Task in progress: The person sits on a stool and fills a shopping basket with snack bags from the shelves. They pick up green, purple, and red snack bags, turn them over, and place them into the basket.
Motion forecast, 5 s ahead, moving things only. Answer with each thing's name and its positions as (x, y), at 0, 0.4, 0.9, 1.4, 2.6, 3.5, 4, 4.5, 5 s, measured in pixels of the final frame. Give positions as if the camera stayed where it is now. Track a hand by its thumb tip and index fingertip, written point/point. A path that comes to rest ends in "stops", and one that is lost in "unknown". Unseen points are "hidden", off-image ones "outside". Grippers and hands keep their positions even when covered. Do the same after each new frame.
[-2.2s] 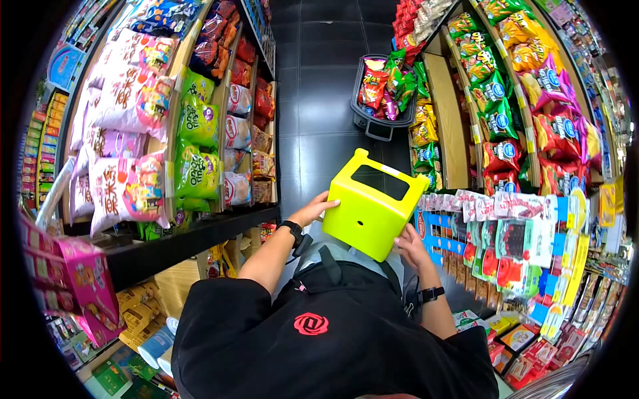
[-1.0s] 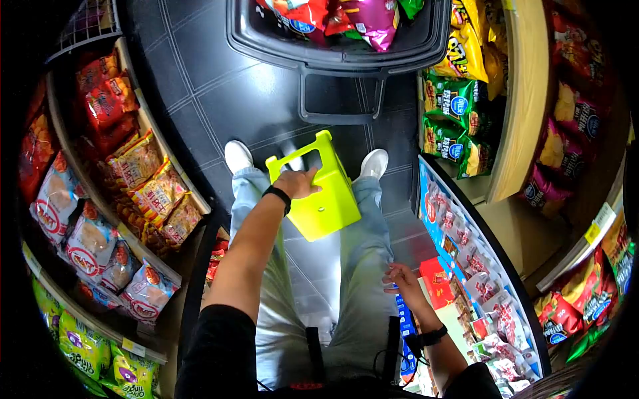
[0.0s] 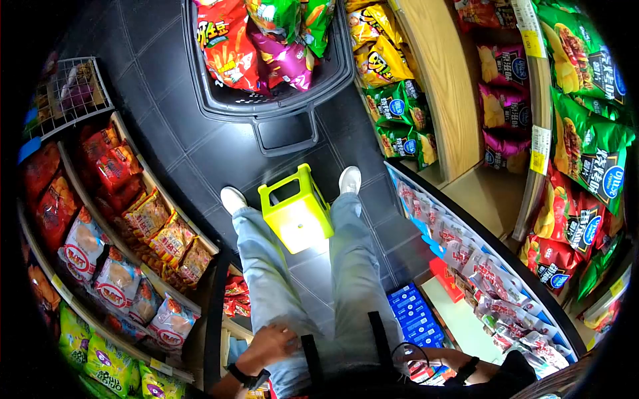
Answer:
green potato snack bag: (275, 14) (275, 14) (275, 14) (275, 14) (275, 14) (267, 1) (267, 0) outside outside
left hand: (295, 343)/(293, 334) (304, 361)/(298, 352) (303, 257)/(300, 242) (296, 167)/(292, 155) (219, 62)/(216, 53) (208, 13)/(209, 6) (196, 25)/(197, 17) (205, 36)/(205, 28) (218, 3)/outside
right hand: (408, 357)/(404, 348) (411, 364)/(407, 346) (387, 302)/(390, 273) (349, 243)/(370, 208) (283, 21)/outside (263, 34)/outside (257, 30)/outside (268, 16)/outside (281, 5)/outside

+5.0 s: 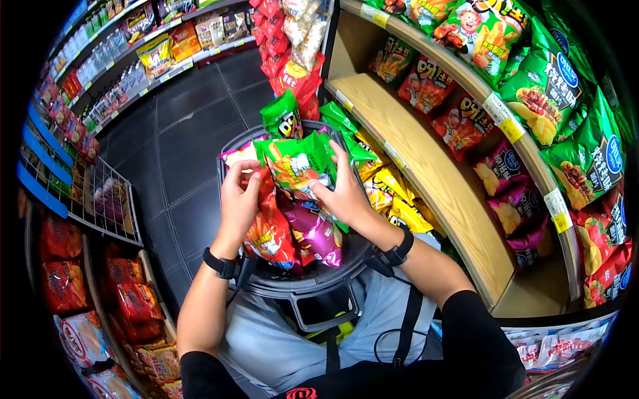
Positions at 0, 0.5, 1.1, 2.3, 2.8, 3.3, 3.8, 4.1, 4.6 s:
green potato snack bag: (300, 166) (308, 149) (322, 127) (290, 146) (289, 153) (289, 155) (290, 157) stops
left hand: (257, 172)/(258, 164) (260, 167)/(258, 158) (282, 167)/(291, 169) (266, 164)/(274, 168) (259, 167)/(275, 156) (260, 169)/(268, 150) (261, 170)/(267, 154) stops
right hand: (312, 179)/(334, 139) (326, 156)/(334, 132) (364, 139)/(347, 127) (438, 297)/(436, 296) (420, 377)/(417, 376) (421, 373)/(422, 371) (423, 374)/(422, 375) (426, 365)/(426, 363) (419, 373)/(420, 363)

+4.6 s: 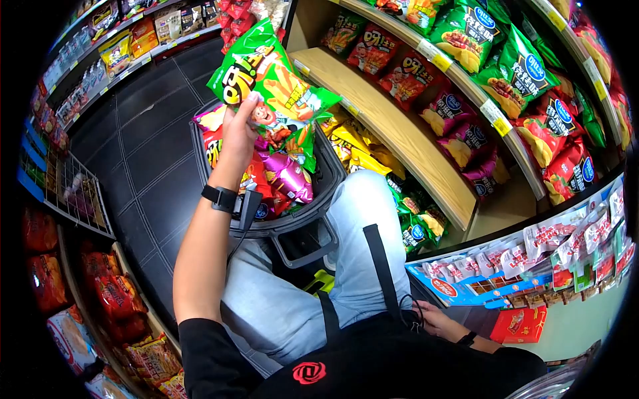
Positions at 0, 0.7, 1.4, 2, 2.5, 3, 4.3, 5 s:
green potato snack bag: (272, 88) (273, 90) (278, 90) (275, 90) (278, 94) (284, 95) (275, 99) (273, 100)
left hand: (253, 92)/(254, 83) (254, 94)/(256, 87) (259, 95)/(258, 88) (259, 95)/(259, 85) (259, 97)/(261, 87) (265, 100)/(265, 91) (264, 99)/(263, 93) (266, 103)/(258, 97)
right hand: (413, 310)/(411, 301) (415, 315)/(409, 308) (416, 312)/(421, 289) (409, 311)/(416, 282) (415, 309)/(420, 314) (412, 316)/(412, 314) (368, 138)/(359, 127) (285, 107)/(284, 92)

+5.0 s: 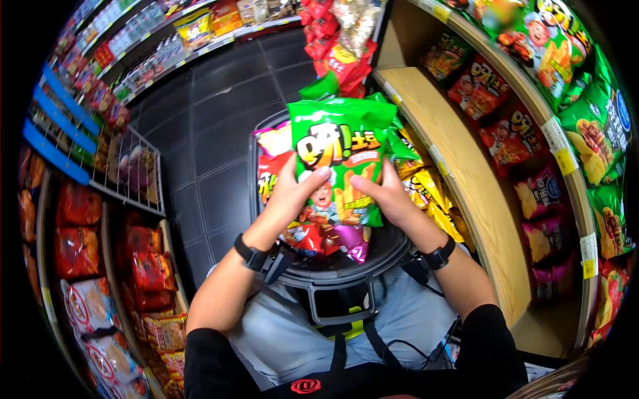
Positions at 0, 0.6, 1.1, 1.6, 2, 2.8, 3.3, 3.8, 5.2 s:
green potato snack bag: (339, 160) (372, 157) (370, 154) (370, 158) (374, 159) (370, 160) (392, 137) (437, 67) (438, 60)
green potato snack bag: (370, 210) (370, 210) (370, 210) (370, 210) (370, 210) (370, 210) (370, 210) (370, 210) (368, 175)
left hand: (327, 166)/(322, 149) (352, 185)/(340, 157) (347, 181)/(337, 155) (345, 183)/(338, 161) (346, 183)/(339, 161) (346, 183)/(338, 159) (324, 162)/(331, 150) (319, 162)/(323, 147) (297, 160)/(299, 148)
right hand: (352, 176)/(357, 145) (380, 168)/(385, 142) (373, 174)/(382, 136) unknown

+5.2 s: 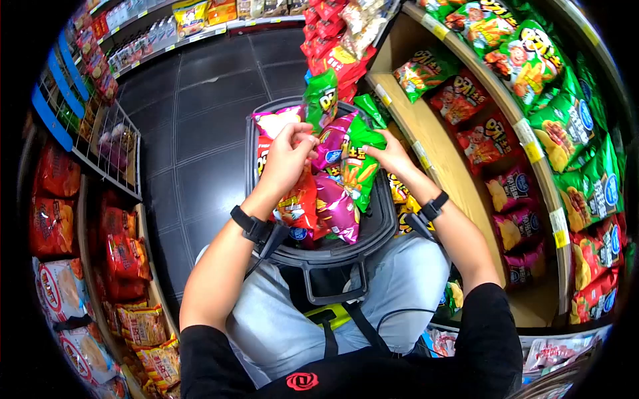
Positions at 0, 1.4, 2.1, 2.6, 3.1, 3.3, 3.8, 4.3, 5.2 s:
green potato snack bag: (360, 163) (389, 162) (374, 141) (410, 122) (406, 124) (420, 119) (428, 80) (411, 67) (403, 69)
left hand: (313, 134)/(313, 126) (371, 190)/(361, 148) (351, 151)/(336, 132) (334, 146)/(327, 132) (333, 151)/(327, 137) (333, 152)/(328, 137) (331, 154)/(327, 139) (333, 156)/(327, 140) (312, 143)/(313, 132)
right hand: (363, 146)/(372, 128) (395, 144)/(395, 132) (381, 157)/(376, 138) (412, 134)/(412, 125) (410, 135)/(409, 125) (416, 131)/(418, 123) (423, 85)/(440, 85) (403, 77)/(422, 82) (421, 194)/(422, 198)

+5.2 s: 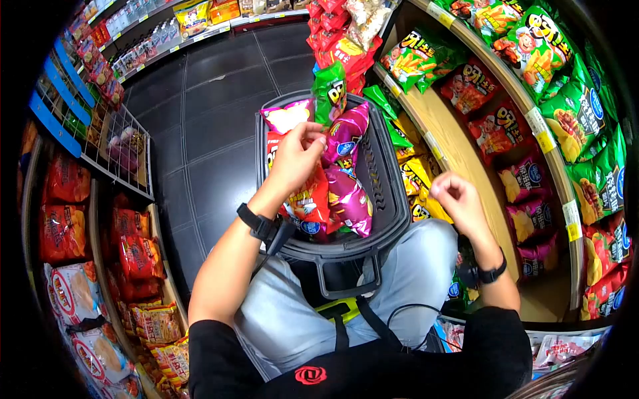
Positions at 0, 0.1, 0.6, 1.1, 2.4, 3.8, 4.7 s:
green potato snack bag: (329, 93) (329, 93) (329, 93) (330, 86) (349, 147) (366, 167) (368, 169)
left hand: (321, 137)/(321, 126) (317, 133)/(314, 123) (306, 129)/(305, 120) (310, 125)/(309, 113) (340, 134)/(351, 127) (344, 134)/(351, 135) (339, 132)/(342, 132)
right hand: (434, 186)/(434, 190) (429, 213)/(430, 218) (334, 155)/(339, 143) (318, 119)/(322, 103) (370, 180)/(365, 155) (377, 161)/(376, 131) (378, 167)/(380, 129)

